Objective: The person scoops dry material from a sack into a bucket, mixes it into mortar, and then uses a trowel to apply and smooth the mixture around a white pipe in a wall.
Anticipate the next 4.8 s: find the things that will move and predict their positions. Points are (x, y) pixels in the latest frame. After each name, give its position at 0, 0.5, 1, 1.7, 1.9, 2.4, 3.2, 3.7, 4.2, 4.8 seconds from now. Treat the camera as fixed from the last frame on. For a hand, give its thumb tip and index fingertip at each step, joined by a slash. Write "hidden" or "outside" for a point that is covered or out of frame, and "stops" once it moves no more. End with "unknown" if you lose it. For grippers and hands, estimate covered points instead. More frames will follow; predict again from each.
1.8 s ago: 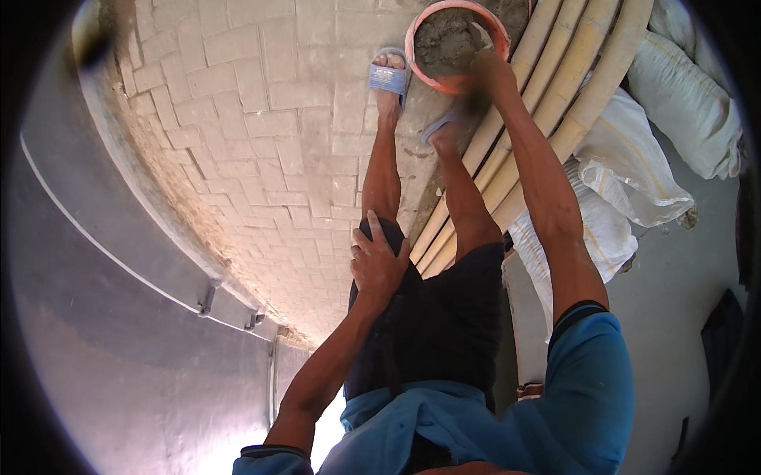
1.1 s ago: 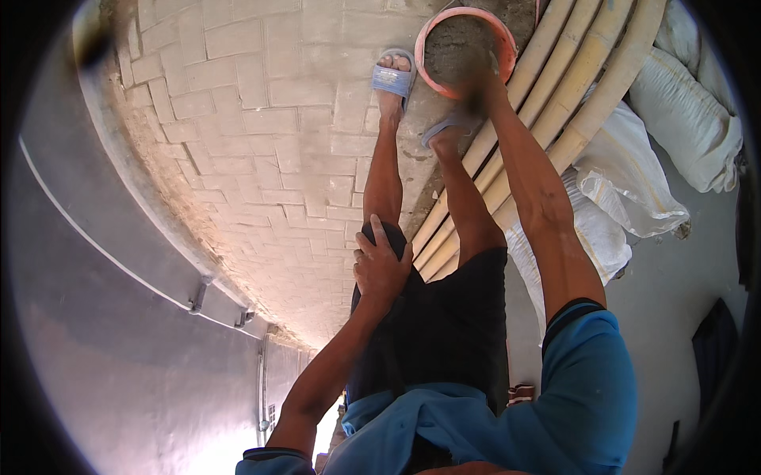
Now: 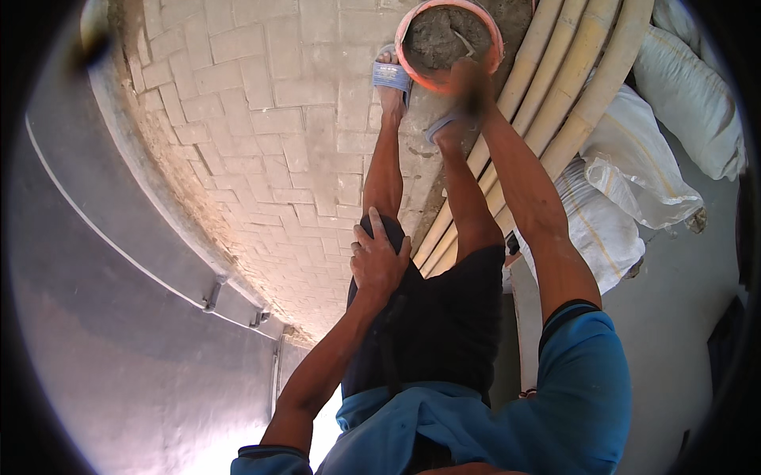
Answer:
trowel with orange handle: (465, 49) (451, 54) (491, 30) (438, 65) (456, 73) (452, 81) (592, 149) (588, 146) (593, 133) (616, 209)
white woven sack with yellow stripe: (639, 160) (639, 160) (639, 160) (639, 160) (639, 160) (639, 160) (639, 182) (635, 173) (635, 172) (641, 189)
left hand: (407, 241)/(369, 210) (407, 242)/(368, 211) (406, 241)/(367, 210) (401, 236)/(362, 203) (410, 236)/(372, 204) (482, 205)/(430, 170) (666, 204)/(640, 193) (679, 182)/(658, 161) (690, 181)/(669, 170) (663, 210)/(655, 154)
right hand: (455, 77)/(459, 75) (454, 81)/(458, 77) (491, 62)/(494, 55) (454, 69)/(440, 74) (454, 101)/(458, 88) (446, 116)/(454, 108) (599, 154)/(600, 151) (587, 146)/(578, 151) (599, 134)/(585, 140) (618, 235)/(601, 224)

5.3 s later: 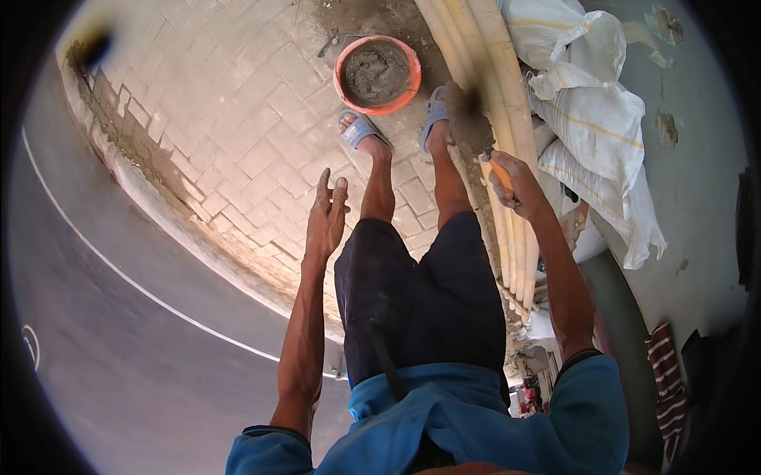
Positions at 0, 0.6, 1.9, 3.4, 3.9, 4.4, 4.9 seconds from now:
trowel with orange handle: (480, 142) (569, 164) hidden (416, 92) (402, 68) (389, 105) (385, 92)
white woven sack with yellow stripe: (565, 47) (565, 47) (583, 43) (550, 39) stops
left hand: (346, 178)/(329, 169) (491, 94)/(443, 69) (594, 23)/(584, 18) (397, 245)/(366, 235) (407, 234)/(379, 228) (418, 230)/(388, 228) (415, 229)/(386, 225)
right hand: (496, 151)/(487, 161) (582, 196)/(565, 194) (521, 34)/(514, 41) (427, 103)/(428, 110) (410, 89)/(419, 85) (397, 91)/(397, 102) (411, 80)/(398, 84)

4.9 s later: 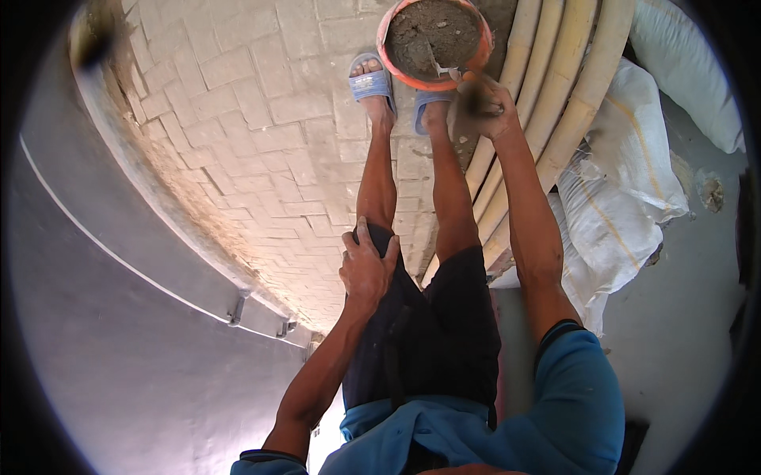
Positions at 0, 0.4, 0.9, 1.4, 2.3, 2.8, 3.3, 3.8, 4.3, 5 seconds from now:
trowel with orange handle: (441, 69) (467, 43) (435, 74) (444, 59) (443, 62) (446, 47) (458, 13) (480, 29) (416, 72) (488, 68)
right hand: (478, 75)/(463, 71) (470, 67)/(483, 68) (440, 65)/(439, 78) (488, 71)/(464, 68) (454, 88)/(460, 84) (429, 81)/(440, 70) (441, 43)/(451, 36) (492, 51)/(501, 53) (427, 64)/(415, 73) (480, 85)/(479, 95)

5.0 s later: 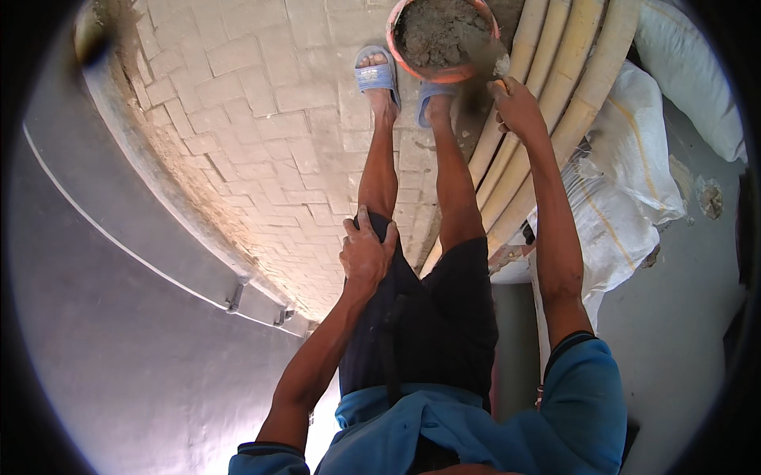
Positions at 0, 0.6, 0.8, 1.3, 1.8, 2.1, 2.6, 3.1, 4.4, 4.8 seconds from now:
trowel with orange handle: (495, 65) (435, 63) (448, 57) (447, 48) (433, 62) (457, 46) (454, 34) (475, 58) (465, 60) (490, 156)
left hand: (394, 227)/(362, 210) (394, 227)/(362, 210) (393, 226)/(361, 208) (390, 229)/(358, 212) (392, 226)/(362, 211) (389, 225)/(361, 210) (389, 223)/(360, 208) (388, 226)/(359, 209) outside (461, 68)/(428, 65)
right hand: (486, 81)/(484, 91) (459, 67)/(439, 67) (487, 72)/(468, 66) (433, 60)/(431, 75) (437, 55)/(438, 69) (454, 60)/(464, 64) (417, 40)/(424, 44) (465, 103)/(480, 79) (457, 101)/(472, 96) (477, 189)/(486, 194)

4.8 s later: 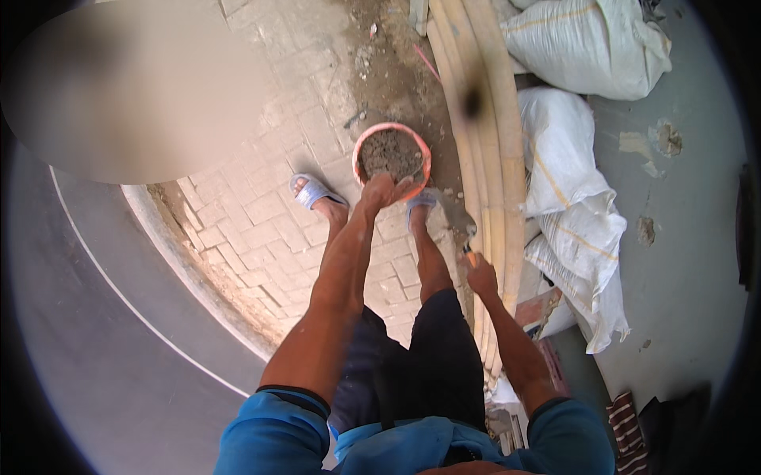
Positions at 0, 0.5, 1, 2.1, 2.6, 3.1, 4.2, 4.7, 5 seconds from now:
orange bucket: (391, 160) (249, 193) (130, 219) hidden hidden hidden hidden hidden hidden
trowel with orange handle: (464, 232) (482, 251) hidden hidden hidden hidden hidden hidden hidden
left hand: (410, 182)/(393, 188) (220, 201)/(236, 212) (111, 249)/(113, 246) unknown
right hand: (462, 260)/(473, 260) (455, 292)/(458, 290) unknown

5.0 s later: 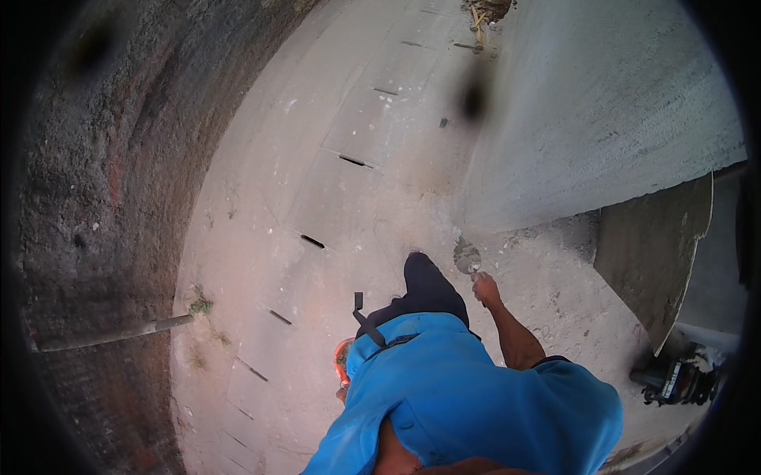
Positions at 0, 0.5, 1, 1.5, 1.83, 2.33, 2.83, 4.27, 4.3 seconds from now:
orange bucket: (346, 362) (332, 227) (344, 103) (371, 35) (390, 12) outside outside outside outside
trowel with orange handle: (468, 260) (463, 133) (468, 66) (477, 50) outside (472, 0) outside outside outside
left hand: (339, 370)/(343, 371) (320, 234)/(323, 234) (327, 109)/(330, 108) (358, 37)/(359, 36) (372, 12)/(374, 11) outside outside outside outside
right hand: (473, 276)/(472, 281) (463, 140)/(467, 147) (464, 72)/(470, 78) (471, 52)/(472, 57) outside outside/(471, 3) outside outside outside

